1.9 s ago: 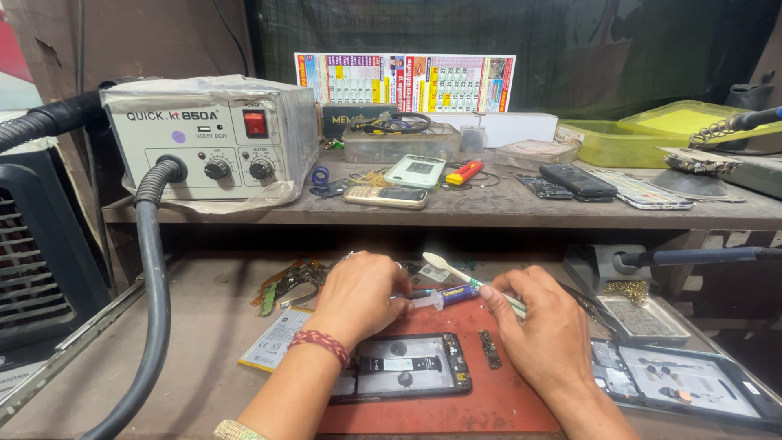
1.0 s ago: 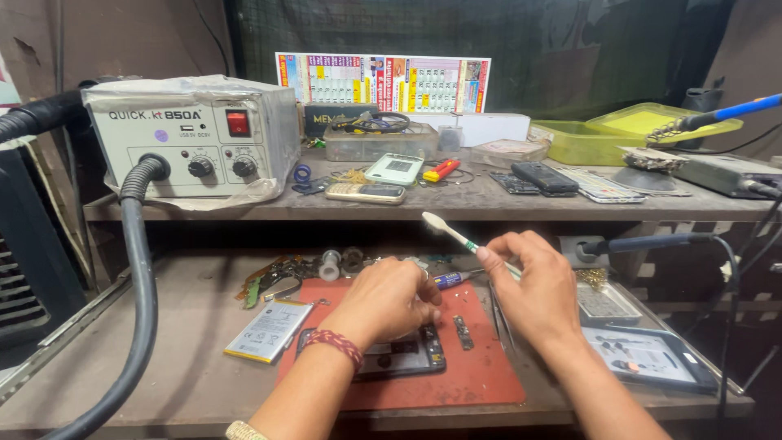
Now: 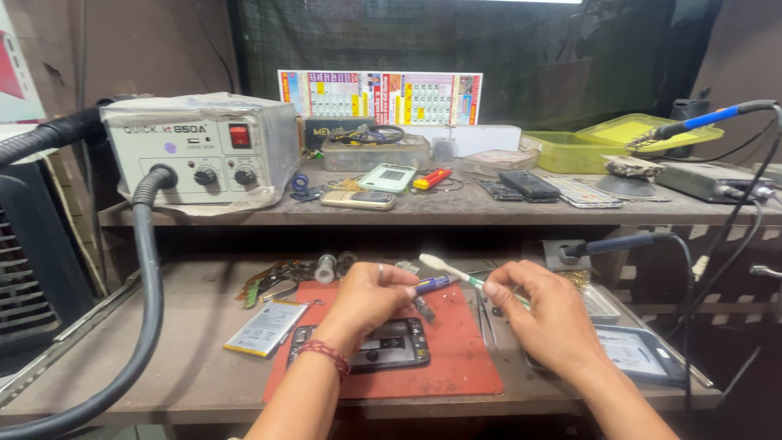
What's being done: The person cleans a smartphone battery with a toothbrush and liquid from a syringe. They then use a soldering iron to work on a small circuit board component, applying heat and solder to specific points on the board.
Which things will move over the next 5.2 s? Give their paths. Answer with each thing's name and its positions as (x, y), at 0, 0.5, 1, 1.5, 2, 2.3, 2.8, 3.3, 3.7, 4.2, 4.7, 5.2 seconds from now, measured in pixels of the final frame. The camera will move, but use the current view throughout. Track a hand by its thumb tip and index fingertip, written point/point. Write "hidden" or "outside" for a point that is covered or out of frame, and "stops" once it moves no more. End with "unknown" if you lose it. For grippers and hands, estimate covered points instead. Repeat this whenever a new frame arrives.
white and green toothbrush: (474, 281) (421, 290) (422, 287) (417, 298) (413, 305) (416, 297) (419, 298) (414, 311) (412, 313) (416, 308) (421, 301) (428, 294)
small circuit board: (423, 308) (371, 307) (381, 301) (385, 304) (382, 313) (381, 313) (381, 316) (380, 324) (378, 326) (376, 322) stops
left hand: (411, 292)/(414, 284) (356, 291)/(360, 285) (364, 286)/(369, 274) (368, 282)/(373, 271) (369, 285)/(374, 276) (372, 291)/(378, 279) (373, 292)/(378, 280) (373, 294)/(377, 283) stops
right hand: (489, 287)/(493, 285) (438, 290)/(441, 293) (439, 289)/(443, 290) (425, 298)/(434, 297) (419, 302)/(429, 301) (424, 293)/(433, 292) (427, 297)/(436, 298) (421, 310)/(432, 311) (420, 312)/(432, 311) (424, 306)/(436, 305) (428, 300)/(441, 302) (435, 293)/(447, 296)

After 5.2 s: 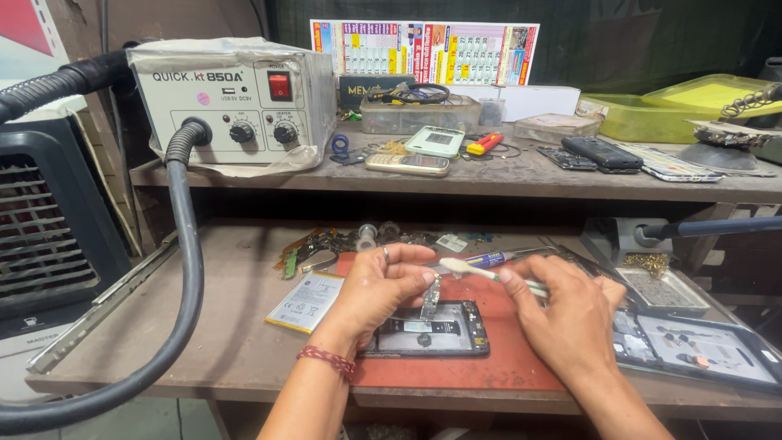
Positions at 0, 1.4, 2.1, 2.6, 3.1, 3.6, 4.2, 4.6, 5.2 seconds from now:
white and green toothbrush: (492, 275) (554, 247) (582, 260) (559, 282) (494, 258) (454, 233) (424, 251) (425, 260) (403, 263)
small circuit board: (430, 297) (471, 293) (513, 339) stops
left hand: (429, 278)/(432, 258) (461, 265)/(474, 256) (496, 310)/(505, 304) (469, 283)/(478, 275) (434, 264)/(435, 244) (402, 244)/(406, 232) (387, 258)/(388, 252) (375, 267)/(392, 257) (474, 239)/(464, 240)
right hand: (503, 275)/(513, 279) (567, 247)/(576, 257) (599, 264)/(607, 274) (573, 281)/(586, 284) (519, 254)/(512, 247) (492, 242)/(480, 223) (487, 259)/(482, 243) (501, 267)/(502, 259) (562, 276)/(555, 265)

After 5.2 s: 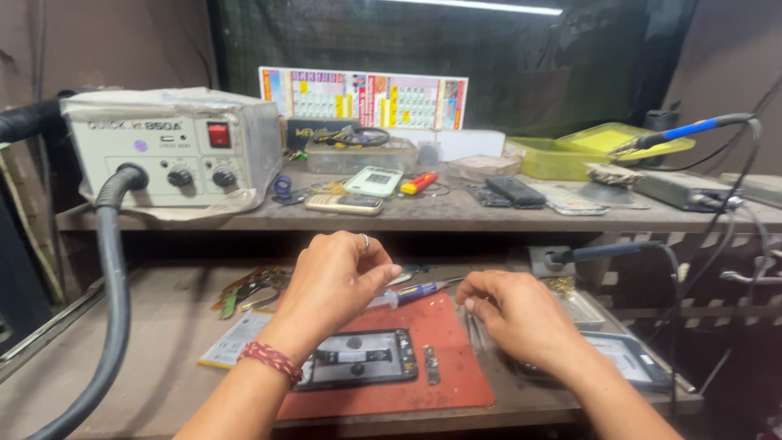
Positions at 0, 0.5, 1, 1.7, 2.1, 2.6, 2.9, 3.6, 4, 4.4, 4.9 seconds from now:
dark grey-blue soldering iron: (599, 252) (599, 252) (599, 252) (593, 247) (591, 240) (591, 229) (588, 237) (592, 244) (583, 255) (592, 257) (624, 256)
left hand: (390, 272)/(382, 273) (459, 251)/(454, 249) (498, 239)/(492, 239) (500, 251)/(506, 240) (496, 255)/(502, 243) (465, 248)/(485, 241) (450, 251)/(467, 239) (447, 263)/(459, 251) (450, 272)/(462, 262) (482, 271)/(487, 266) (526, 290)/(524, 295)
right hand: (466, 301)/(462, 292) (505, 290)/(511, 292) (584, 225)/(584, 219) (603, 265)/(596, 233) (606, 242)/(599, 229) (609, 216)/(606, 216) (624, 202)/(609, 213) (604, 225)/(607, 227) (594, 241)/(596, 243) (603, 242)/(606, 241) (643, 239)/(645, 240)

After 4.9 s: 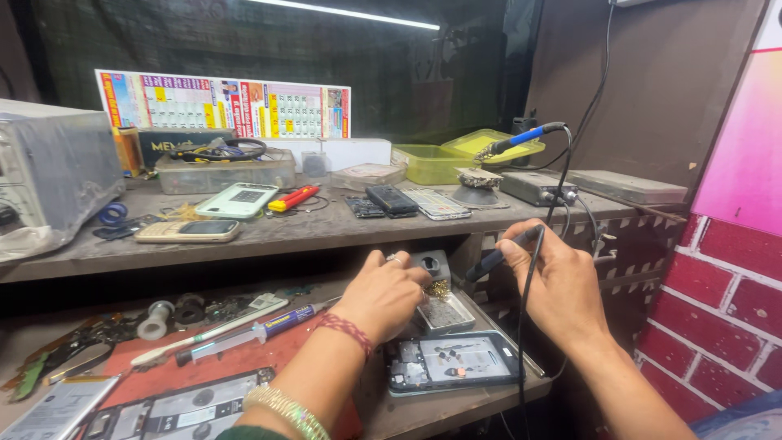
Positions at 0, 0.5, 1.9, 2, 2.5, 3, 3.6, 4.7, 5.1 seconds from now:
dark grey-blue soldering iron: (492, 259) (498, 260) (495, 265) (489, 269) (467, 265) (457, 284) (472, 309) (450, 301) (445, 295)
left hand: (413, 301)/(413, 305) (422, 300)/(422, 306) (398, 319)/(417, 318) (395, 318)/(420, 316) (392, 327)/(414, 312) (380, 309)/(408, 292) (368, 320)/(401, 297) (367, 305)/(371, 305) (334, 313)/(363, 313)
right hand: (503, 242)/(507, 243) (508, 246)/(510, 243) (508, 245)/(506, 245) (500, 248)/(501, 249) (475, 249)/(478, 248) (465, 291)/(465, 274) (466, 321)/(465, 316) (438, 312)/(441, 291) (435, 305)/(448, 290)

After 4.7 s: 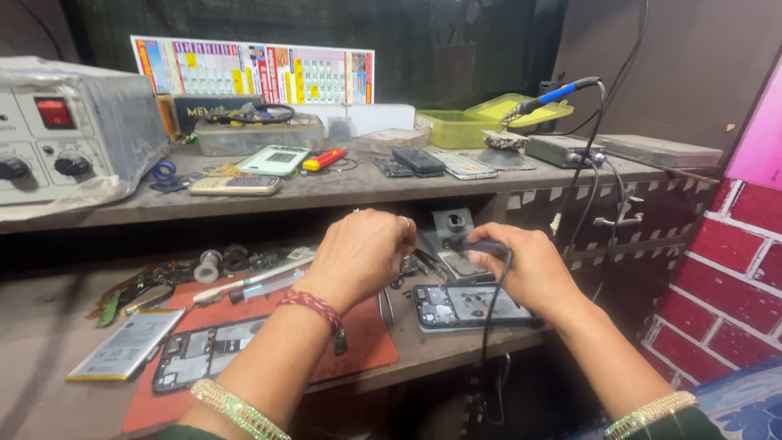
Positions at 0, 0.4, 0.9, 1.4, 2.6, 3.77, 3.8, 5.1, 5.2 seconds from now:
dark grey-blue soldering iron: (479, 247) (474, 242) (468, 239) (473, 239) (478, 210) (358, 249) (356, 250) (381, 250) (382, 248)
left hand: (402, 247)/(406, 248) (372, 253)/(399, 254) (376, 272)/(396, 261) (383, 290)/(395, 269) (312, 273)/(326, 258) (228, 325)/(220, 314) (230, 327)/(219, 315) (227, 328)/(225, 312) (229, 329)/(227, 314)
right hand: (468, 257)/(470, 237) (465, 251)/(477, 238) (464, 246)/(471, 231) (465, 241)/(469, 229) (502, 183)/(500, 186) (367, 232)/(371, 229) (365, 232)/(370, 230) (389, 227)/(399, 222) (391, 226)/(401, 222)

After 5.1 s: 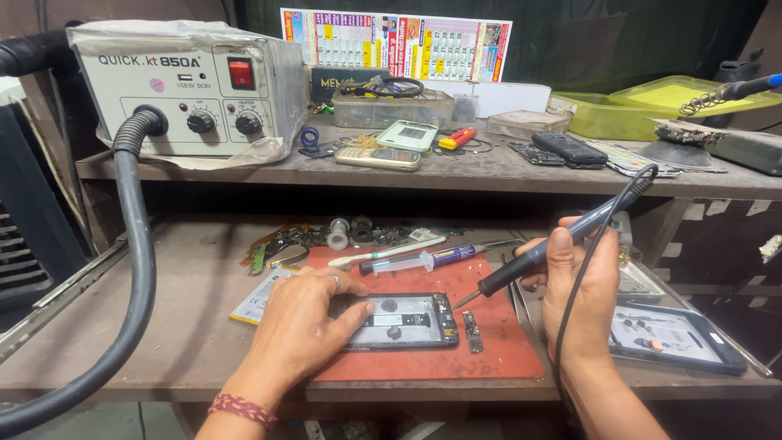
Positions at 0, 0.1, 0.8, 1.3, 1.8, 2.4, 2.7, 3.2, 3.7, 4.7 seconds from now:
dark grey-blue soldering iron: (540, 253) (543, 252) (569, 257) (577, 260) (575, 260) (563, 244) (565, 243) (565, 242) (568, 242) (559, 244)
left hand: (367, 309)/(364, 292) (370, 310)/(366, 294) (473, 350)/(467, 270) (467, 358)/(471, 277) (466, 344)/(471, 262) (469, 349)/(469, 264) (470, 349)/(464, 266) (467, 346)/(464, 272) (467, 344)/(459, 260) (468, 348)/(465, 258)
right hand: (560, 228)/(564, 224) (563, 228)/(568, 224) (587, 230)/(588, 226) (601, 235)/(602, 232) (593, 236)/(598, 232) (572, 225)/(577, 215) (572, 227)/(573, 217) (580, 226)/(577, 213) (585, 221)/(579, 213) (569, 225)/(570, 218)

